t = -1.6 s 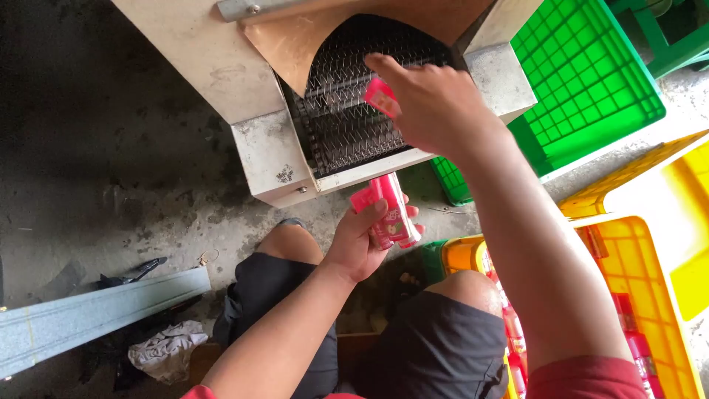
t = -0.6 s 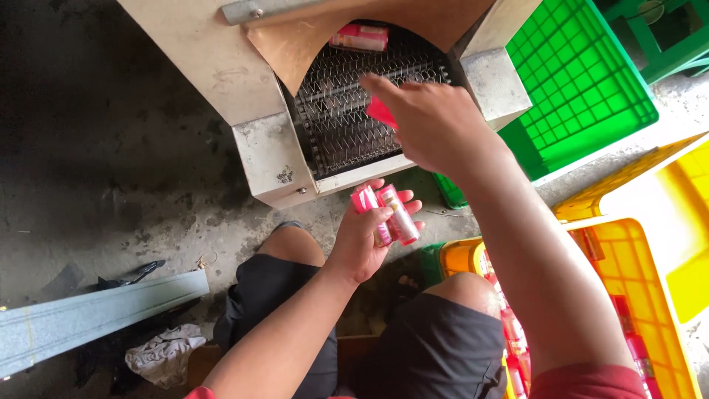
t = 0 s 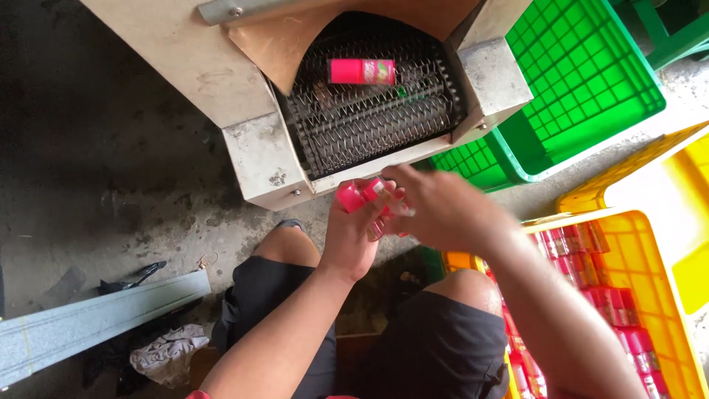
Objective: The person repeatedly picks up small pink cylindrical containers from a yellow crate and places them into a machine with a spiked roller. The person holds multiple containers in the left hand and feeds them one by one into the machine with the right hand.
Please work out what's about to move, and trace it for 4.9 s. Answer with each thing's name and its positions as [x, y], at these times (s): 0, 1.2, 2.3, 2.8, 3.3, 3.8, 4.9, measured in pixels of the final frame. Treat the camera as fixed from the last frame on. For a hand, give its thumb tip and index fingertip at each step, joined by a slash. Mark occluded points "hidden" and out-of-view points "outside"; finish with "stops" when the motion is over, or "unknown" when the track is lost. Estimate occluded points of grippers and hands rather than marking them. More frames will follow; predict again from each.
pink cylindrical container: [387, 197] [373, 60] hidden hidden hidden hidden hidden
bunch of pink containers: [359, 201] [383, 190] hidden hidden hidden hidden hidden
left hand: [383, 193]/[369, 185] [387, 195]/[384, 171] [528, 282]/[529, 261] [491, 283]/[467, 264] [498, 287]/[476, 281] [488, 283]/[475, 280] [506, 274]/[503, 281]
right hand: [390, 229]/[384, 173] [396, 213]/[393, 169] [554, 341]/[561, 324] [552, 307]/[559, 299] [534, 279]/[537, 276] [524, 274]/[521, 275] [487, 280]/[495, 275]

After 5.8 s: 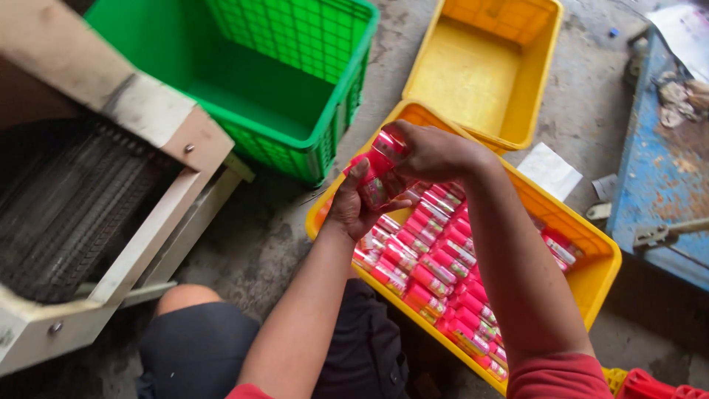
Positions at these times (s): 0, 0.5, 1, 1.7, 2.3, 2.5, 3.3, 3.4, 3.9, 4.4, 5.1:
bunch of pink containers: [377, 172] [249, 237] [161, 296] [129, 314] [100, 316] [105, 309] [118, 310] [114, 313] [123, 303] [121, 306] [122, 296]
pink cylindrical container: hidden [258, 186] [36, 206] outside hidden hidden hidden hidden hidden hidden hidden
pink cylindrical container: hidden hidden hidden [3, 234] outside outside outside hidden hidden hidden hidden
pink cylindrical container: hidden hidden hidden [118, 299] [85, 298] [93, 291] [3, 234] outside outside outside hidden
left hand: [364, 159]/[384, 162] [210, 237]/[244, 221] [111, 313]/[159, 263] [78, 335]/[133, 277] [44, 345]/[100, 273] [45, 337]/[96, 281] [68, 323]/[111, 278] [74, 329]/[110, 280] [75, 313]/[116, 277] [76, 305]/[116, 267] [70, 301]/[115, 262]
right hand: [396, 170]/[388, 139] [272, 219]/[262, 190] [74, 200]/[48, 191] [67, 231]/[29, 203] [38, 232]/[4, 221] [69, 304]/[57, 267] [47, 248]/outside [38, 220]/[4, 214] [73, 280]/[31, 252] [105, 288]/[46, 243] [81, 308]/[42, 271]

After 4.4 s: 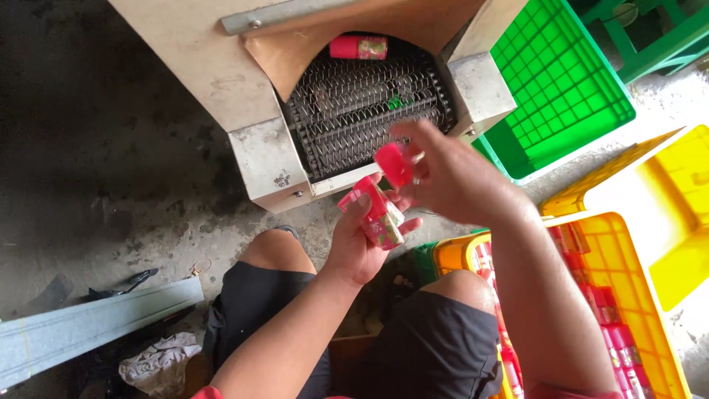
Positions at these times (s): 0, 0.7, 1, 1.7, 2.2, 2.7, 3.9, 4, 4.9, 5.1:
pink cylindrical container: [395, 165] [359, 67] [359, 67] hidden hidden hidden hidden hidden hidden hidden
pink cylindrical container: hidden hidden [397, 197] [358, 101] [365, 61] [365, 61] hidden hidden hidden hidden
pink cylindrical container: hidden hidden hidden [392, 199] [386, 182] [373, 102] hidden hidden hidden hidden
pink cylindrical container: hidden hidden hidden hidden hidden [390, 204] [372, 115] [377, 94] hidden hidden
left hand: [363, 189]/[378, 177] [362, 183]/[384, 174] [377, 195]/[391, 182] [380, 200]/[389, 186] [385, 197]/[394, 179] [385, 201]/[391, 180] [374, 197]/[377, 191] [391, 204]/[392, 196] [516, 266]/[487, 250] [502, 267]/[467, 258]
right hand: [403, 197]/[392, 132] [391, 201]/[381, 150] [390, 216]/[378, 167] [386, 99]/[377, 95] [396, 211]/[384, 168] [399, 101]/[386, 93] [396, 119]/[379, 96] [443, 148]/[435, 128] [462, 273]/[473, 268] [492, 263]/[507, 255]

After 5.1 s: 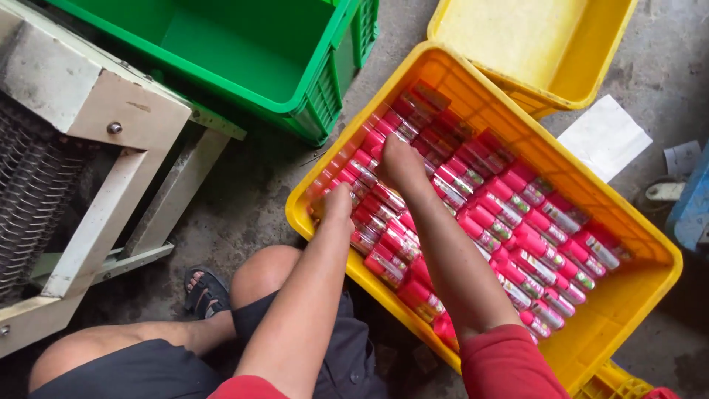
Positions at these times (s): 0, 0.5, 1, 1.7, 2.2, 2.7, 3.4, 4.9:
bunch of pink containers: [338, 186] [347, 182] [365, 175] [215, 246] [109, 308] [46, 341] [30, 352] [51, 331]
pink cylindrical container: hidden hidden hidden [235, 203] [77, 272] outside outside hidden
left hand: [355, 189]/[331, 196] [349, 188]/[338, 194] [367, 170]/[367, 172] [184, 239]/[209, 222] [67, 321]/[113, 279] outside/[52, 287] outside/[37, 298] outside/[52, 289]
right hand: [381, 170]/[392, 151] [361, 183]/[367, 170] [372, 179]/[371, 168] [242, 241]/[225, 187] [116, 302]/[88, 243] outside outside outside

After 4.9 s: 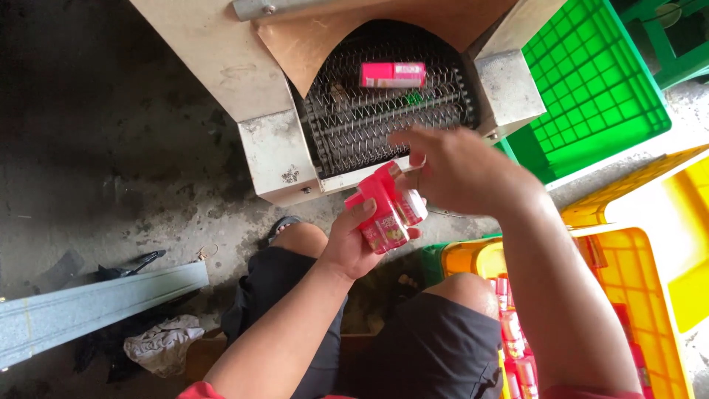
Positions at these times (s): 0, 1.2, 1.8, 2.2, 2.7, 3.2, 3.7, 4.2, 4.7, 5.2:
pink cylindrical container: [404, 194] [381, 76] [381, 76] hidden hidden hidden hidden hidden hidden hidden
pink cylindrical container: hidden hidden [402, 106] [407, 69] [407, 69] hidden hidden hidden hidden hidden
pink cylindrical container: hidden hidden [403, 202] [405, 194] [404, 118] [363, 99] [377, 39] [377, 39] hidden hidden
pink cylindrical container: hidden hidden hidden hidden [406, 212] [414, 205] [415, 174] [404, 87] hidden hidden
left hand: [373, 194]/[387, 180] [383, 198]/[400, 183] [404, 201]/[401, 179] [411, 205]/[406, 186] [402, 214]/[402, 188] [408, 214]/[395, 181] [408, 203]/[384, 175] [430, 219]/[424, 199] [551, 271]/[533, 250] [523, 256]/[499, 256]
right hand: [395, 190]/[391, 146] [397, 236]/[394, 161] [417, 127]/[419, 99] [407, 231]/[401, 165] [426, 134]/[397, 107] [397, 111]/[368, 75] [421, 193]/[424, 166] [471, 133]/[461, 124] [568, 292]/[565, 278] [504, 255]/[519, 250]

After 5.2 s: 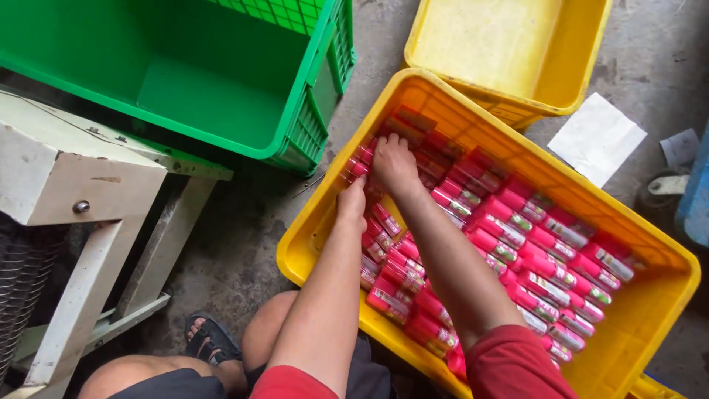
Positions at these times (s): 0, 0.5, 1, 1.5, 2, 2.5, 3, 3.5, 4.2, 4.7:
bunch of pink containers: [360, 164] [368, 173] [374, 170] [197, 293] outside outside outside outside outside outside
pink cylindrical container: hidden hidden hidden [197, 286] outside outside outside hidden hidden hidden
left hand: [369, 172]/[363, 181] [375, 170]/[371, 177] [371, 164]/[371, 149] [150, 299]/[202, 256] outside/[37, 377] outside/[41, 373] outside outside/[20, 383] outside outside/[31, 375]
right hand: [379, 167]/[386, 150] [368, 198]/[384, 171] [381, 185]/[394, 131] [206, 298]/[190, 226] outside outside outside outside outside outside

